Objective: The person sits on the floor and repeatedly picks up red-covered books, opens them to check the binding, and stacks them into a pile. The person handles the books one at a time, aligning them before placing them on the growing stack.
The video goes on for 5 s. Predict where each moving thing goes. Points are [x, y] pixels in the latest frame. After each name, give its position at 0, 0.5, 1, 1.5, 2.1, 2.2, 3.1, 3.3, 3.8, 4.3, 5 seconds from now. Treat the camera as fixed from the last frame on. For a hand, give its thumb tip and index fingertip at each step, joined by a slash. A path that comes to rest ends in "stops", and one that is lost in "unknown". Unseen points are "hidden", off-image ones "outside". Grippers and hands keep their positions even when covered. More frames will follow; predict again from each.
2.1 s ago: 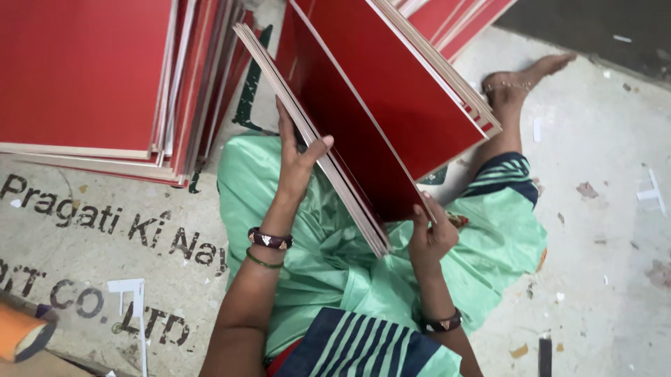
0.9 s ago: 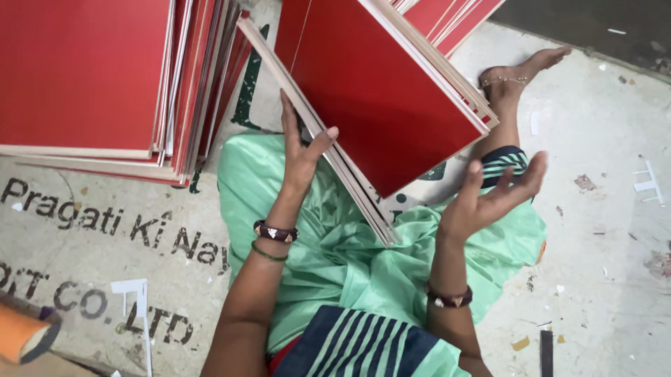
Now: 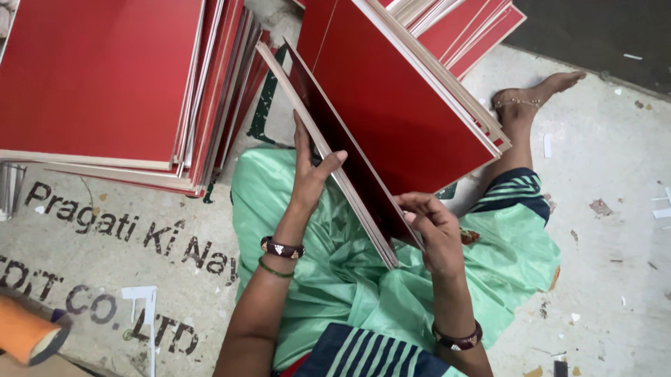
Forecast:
bundle of red cover boards: [327, 157] [323, 152] [300, 162] [303, 159] [288, 164] [288, 166] [306, 164] [305, 161] [296, 160] [294, 167] [287, 157]
left hand: [343, 154]/[299, 110] [340, 150]/[293, 103] [312, 160]/[271, 117] [314, 158]/[277, 118] [302, 162]/[260, 122] [300, 165]/[260, 125] [319, 162]/[281, 121] [320, 161]/[279, 120] [311, 160]/[270, 115] [299, 167]/[266, 123] [300, 157]/[258, 112]
right hand: [408, 217]/[403, 199] [399, 214]/[395, 198] [436, 191]/[443, 185] [428, 169]/[474, 159] [409, 194]/[415, 190] [410, 195]/[416, 188] [362, 235]/[356, 217] [368, 229]/[360, 216] [374, 217]/[367, 207] [412, 202]/[436, 189] [434, 184]/[499, 177]

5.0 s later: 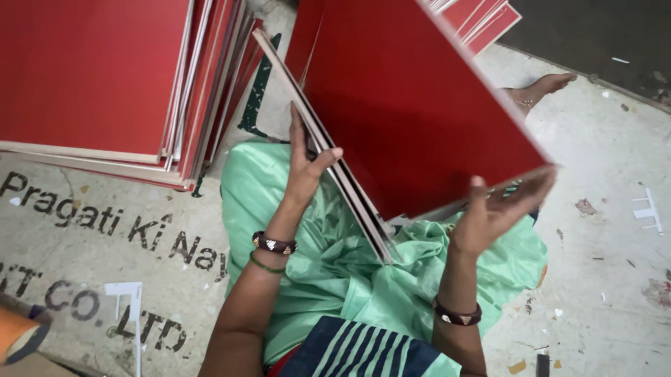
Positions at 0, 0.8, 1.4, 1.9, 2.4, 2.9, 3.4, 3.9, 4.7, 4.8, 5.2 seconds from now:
bundle of red cover boards: [323, 152] [326, 168] [327, 162] [329, 163] [329, 159] [331, 161] [329, 158] [332, 167] [339, 163] [341, 166] [342, 172]
left hand: [339, 152]/[293, 103] [336, 168]/[296, 122] [341, 161]/[298, 114] [340, 161]/[298, 111] [342, 159]/[301, 111] [342, 161]/[303, 116] [344, 159]/[303, 111] [346, 168]/[305, 115] [358, 166]/[317, 115] [357, 167]/[315, 116] [353, 177]/[314, 119]
right hand: [481, 183]/[551, 178] [466, 192]/[469, 188] [473, 201]/[537, 199] [384, 232]/[380, 208] [446, 198]/[448, 190] [436, 217]/[454, 204] [473, 184]/[530, 182] [384, 231]/[381, 202] [411, 221]/[406, 214] [403, 225]/[398, 217] [423, 222]/[425, 215]

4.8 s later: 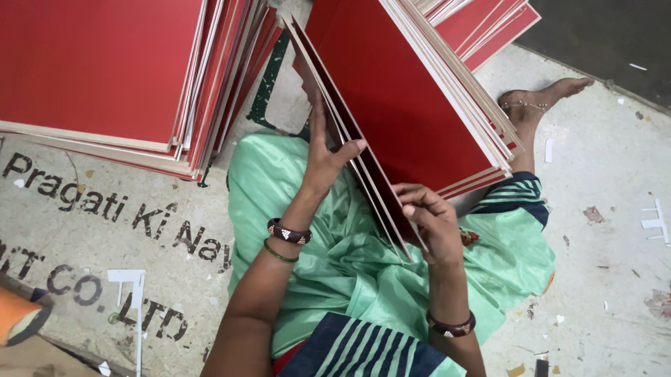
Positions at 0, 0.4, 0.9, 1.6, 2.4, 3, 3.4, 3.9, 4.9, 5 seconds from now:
bundle of red cover boards: [344, 145] [344, 149] [342, 148] [345, 148] [341, 144] [346, 146] [353, 141] [353, 154] [416, 114] [415, 108]
left hand: [360, 145]/[318, 90] [356, 155]/[317, 91] [363, 148]/[318, 92] [363, 149]/[322, 95] [356, 147]/[321, 87] [352, 151]/[321, 90] [360, 146]/[331, 84] [355, 155]/[326, 95] [375, 139]/[358, 106] [365, 118]/[343, 94]
right hand: [407, 210]/[402, 200] [429, 207]/[431, 199] [437, 226]/[443, 222] [410, 202]/[423, 179] [395, 198]/[387, 178] [469, 175]/[470, 162] [524, 215]/[541, 205] [423, 213]/[426, 184] [473, 223]/[537, 203] [458, 216]/[515, 200]

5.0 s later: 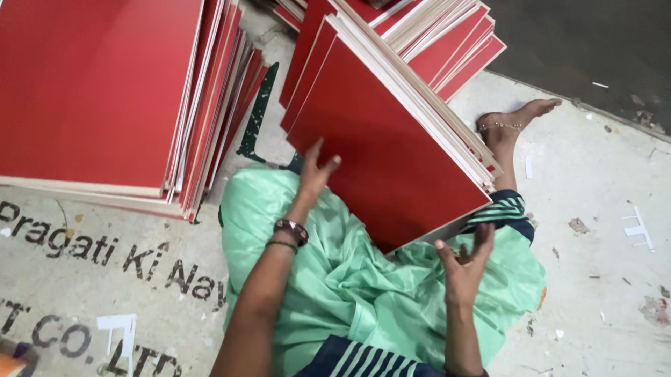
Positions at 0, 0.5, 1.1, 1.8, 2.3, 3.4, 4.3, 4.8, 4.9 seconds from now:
bundle of red cover boards: [391, 141] [393, 119] [370, 173] [368, 176] [378, 155] [321, 40] [99, 72] [91, 76] [91, 76]
left hand: [344, 154]/[322, 131] outside/[306, 3] [281, 103]/[281, 88] [274, 103]/[266, 76] [279, 131]/[263, 110] [250, 157]/[214, 132] [109, 151]/[55, 145] [109, 167]/[52, 163] [166, 171]/[123, 162]
right hand: [439, 243]/[491, 224] [428, 189]/[450, 180] [411, 242]/[445, 226] [409, 237]/[431, 222] [442, 175]/[455, 160] outside [170, 6]/outside outside outside

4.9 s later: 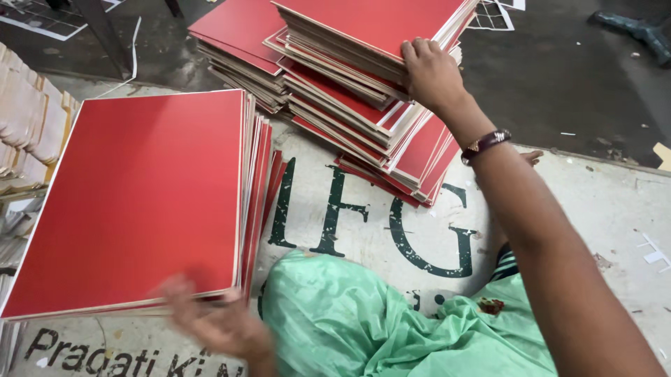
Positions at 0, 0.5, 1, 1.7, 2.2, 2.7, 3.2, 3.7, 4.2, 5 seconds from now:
bundle of red cover boards: [375, 16] [375, 16] [414, 13] [429, 59] [430, 130] [496, 196] [408, 223] [413, 235] [411, 245] [405, 246]
left hand: [228, 286]/[187, 285] [353, 236]/[341, 220] [392, 254]/[384, 238] [388, 110]/[362, 109] [398, 204]/[374, 184] [443, 297]/[462, 286] [423, 304]/[427, 302] [418, 220]/[360, 197] [404, 233]/[361, 206] [392, 245]/[355, 214]
right hand: [405, 75]/[405, 46] [444, 125]/[439, 116] [410, 80]/[405, 42] [452, 118]/[448, 86] [496, 148]/[475, 145] [530, 201]/[558, 168] [392, 224]/[396, 183] [433, 246]/[415, 238] [422, 251]/[404, 242] [458, 187]/[450, 177]

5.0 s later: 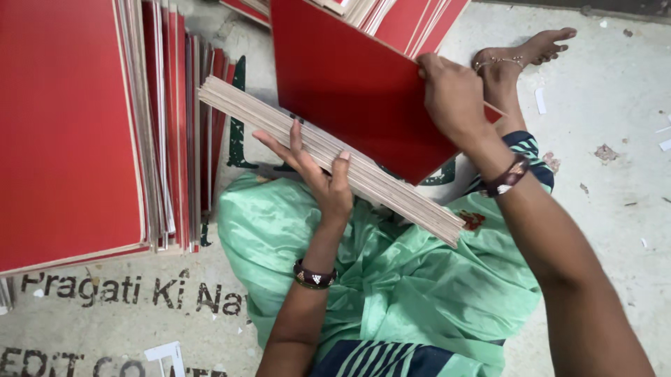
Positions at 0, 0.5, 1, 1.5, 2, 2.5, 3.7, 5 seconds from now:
bundle of red cover boards: [330, 160] [331, 161] [331, 163] [326, 173] [325, 175] [327, 172] [326, 172] [331, 162]
single red cover board: [372, 89] [273, 61] stops
single red cover board: hidden hidden hidden [369, 104] [389, 89] [396, 96] [396, 96] hidden
right hand: [430, 72]/[421, 58] [369, 156]/[356, 148] [375, 161]/[360, 154] [411, 96]/[403, 73] [434, 54]/[428, 25] [355, 161]/[344, 147] [367, 166]/[352, 158] [395, 92]/[395, 59]

